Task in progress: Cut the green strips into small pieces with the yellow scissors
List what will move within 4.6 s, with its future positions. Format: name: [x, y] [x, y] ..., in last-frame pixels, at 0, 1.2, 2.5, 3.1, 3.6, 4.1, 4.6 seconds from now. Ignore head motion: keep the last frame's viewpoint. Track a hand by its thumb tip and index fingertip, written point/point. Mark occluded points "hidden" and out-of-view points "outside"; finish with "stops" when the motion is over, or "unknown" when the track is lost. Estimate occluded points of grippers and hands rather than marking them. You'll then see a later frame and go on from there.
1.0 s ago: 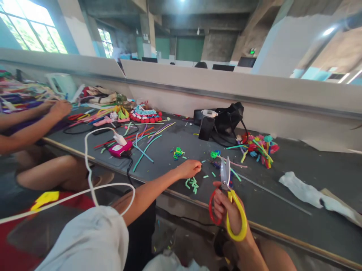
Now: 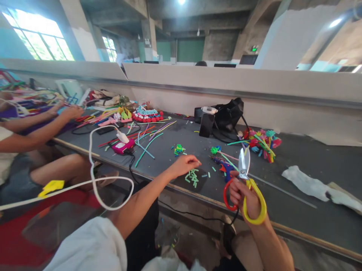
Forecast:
scissors with yellow and red handles: [244, 181] [243, 182] [243, 182] [243, 183] [267, 186] [272, 191] [282, 192]
left hand: [198, 163]/[198, 165] [182, 145]/[183, 147] [192, 155]/[192, 157] [195, 154]/[196, 157] [167, 145]/[162, 150] [210, 170]/[212, 171] [241, 203]/[237, 200]
right hand: [234, 180]/[233, 172] [232, 180]/[231, 173] [233, 182]/[233, 174] [233, 181]/[233, 175] [260, 183]/[258, 178] [265, 185]/[263, 182] [269, 186]/[271, 181]

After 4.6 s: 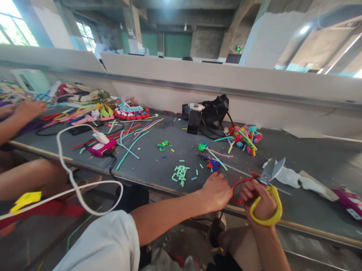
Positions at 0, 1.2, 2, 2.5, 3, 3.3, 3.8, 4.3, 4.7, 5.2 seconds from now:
scissors with yellow and red handles: [262, 186] [203, 190] [204, 190] [204, 190] [220, 189] [220, 189] [220, 190] [217, 193] [204, 192] [204, 192]
short light green strip piece: hidden [189, 163] [191, 165] [191, 165] [203, 180] [205, 184] [207, 191] [205, 184] [191, 163] [191, 164]
left hand: [227, 198]/[223, 196] [193, 169]/[193, 169] [193, 169]/[193, 171] [193, 169]/[193, 171] [199, 184]/[201, 188] [204, 192]/[202, 198] [205, 191]/[205, 195] [203, 187]/[202, 186] [193, 168]/[191, 170] [193, 169]/[193, 171]
right hand: [251, 181]/[253, 176] [200, 190]/[203, 175] [206, 192]/[205, 179] [206, 192]/[204, 180] [211, 185]/[216, 177] [211, 187]/[216, 177] [212, 187]/[213, 177] [208, 189]/[210, 178] [201, 191]/[204, 181] [203, 191]/[203, 182]

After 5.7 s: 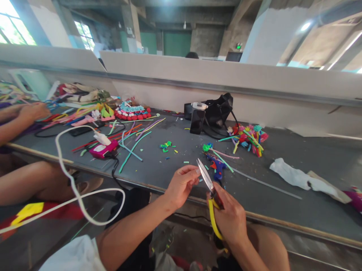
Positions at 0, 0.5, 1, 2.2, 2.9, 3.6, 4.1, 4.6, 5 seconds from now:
scissors with yellow and red handles: [212, 196] [211, 196] [225, 195] [233, 195] [211, 200] [212, 200] [240, 193] [231, 202] [199, 206]
short light green strip piece: [199, 167] [198, 167] [206, 175] [216, 192] [200, 171] [200, 171] [178, 160] [176, 160] [185, 166]
left hand: [201, 171]/[199, 174] [201, 171]/[199, 173] [208, 180]/[205, 181] [212, 194]/[213, 197] [201, 175]/[200, 177] [201, 175]/[199, 175] [178, 164]/[178, 165] [178, 163]/[176, 167] [186, 172]/[188, 173]
right hand: [213, 197]/[211, 184] [210, 195]/[210, 184] [216, 190]/[220, 182] [220, 190]/[225, 181] [204, 198]/[208, 187] [206, 197]/[208, 189] [229, 188]/[233, 183] [218, 196]/[217, 185] [191, 204]/[195, 199]

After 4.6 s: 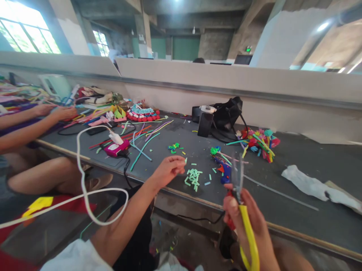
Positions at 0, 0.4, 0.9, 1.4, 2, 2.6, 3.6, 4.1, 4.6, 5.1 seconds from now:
scissors with yellow and red handles: [241, 205] [207, 207] [208, 207] [209, 206] [208, 205] [206, 206] [223, 203] [234, 201] [221, 202] [211, 203]
short light green strip piece: [186, 160] [195, 167] [197, 167] [199, 169] [200, 170] [200, 170] [182, 161] [180, 163] [178, 165] [175, 167]
short light green strip piece: hidden hidden hidden hidden hidden hidden hidden hidden [196, 159] [202, 162]
left hand: [187, 164]/[185, 167] [196, 173]/[197, 174] [199, 173]/[200, 174] [200, 174]/[201, 175] [200, 174]/[201, 174] [201, 175]/[201, 175] [182, 164]/[181, 166] [186, 162]/[189, 162] [193, 161]/[195, 164] [203, 167]/[203, 169]
right hand: [228, 198]/[226, 187] [199, 205]/[203, 200] [201, 204]/[207, 194] [204, 202]/[209, 193] [203, 201]/[208, 193] [203, 202]/[206, 193] [211, 197]/[210, 195] [224, 193]/[218, 191] unknown

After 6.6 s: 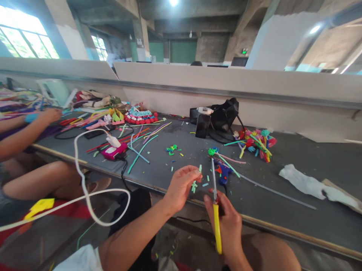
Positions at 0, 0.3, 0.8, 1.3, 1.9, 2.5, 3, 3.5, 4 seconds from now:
scissors with yellow and red handles: [215, 203] [231, 201] [234, 204] [220, 205] [205, 207] [204, 207] [205, 207] [210, 206] [232, 201]
short light green strip piece: [200, 169] [214, 189] [215, 201] [213, 192] [199, 168] [199, 168] [199, 168] [200, 170] hidden
left hand: [200, 173]/[201, 176] [209, 191]/[211, 194] [215, 199]/[214, 202] [210, 195]/[208, 195] [199, 174]/[198, 175] [199, 173]/[198, 175] [199, 173]/[199, 175] [200, 175]/[200, 178] [212, 202]/[219, 208]
right hand: [207, 199]/[208, 193] [217, 194]/[221, 187] [219, 196]/[223, 188] unknown

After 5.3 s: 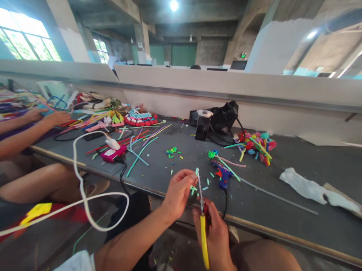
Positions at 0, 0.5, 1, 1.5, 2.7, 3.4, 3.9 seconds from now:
scissors with yellow and red handles: [203, 215] [204, 214] [204, 214] [223, 209] [235, 209] [206, 216] [207, 216]
short light green strip piece: [197, 172] [198, 174] [197, 173] [208, 188] [213, 196] [197, 175] [196, 175]
left hand: [197, 177]/[196, 179] [197, 179]/[196, 180] [197, 179]/[196, 181] [207, 195]/[205, 197] [212, 200]/[211, 201] [198, 181]/[198, 181] [197, 181]/[197, 181]
right hand: [197, 211]/[199, 202] [199, 209]/[200, 203] [201, 210]/[199, 203] [212, 204]/[214, 195] [218, 201]/[223, 193] [202, 212]/[202, 203] [204, 214]/[204, 204]

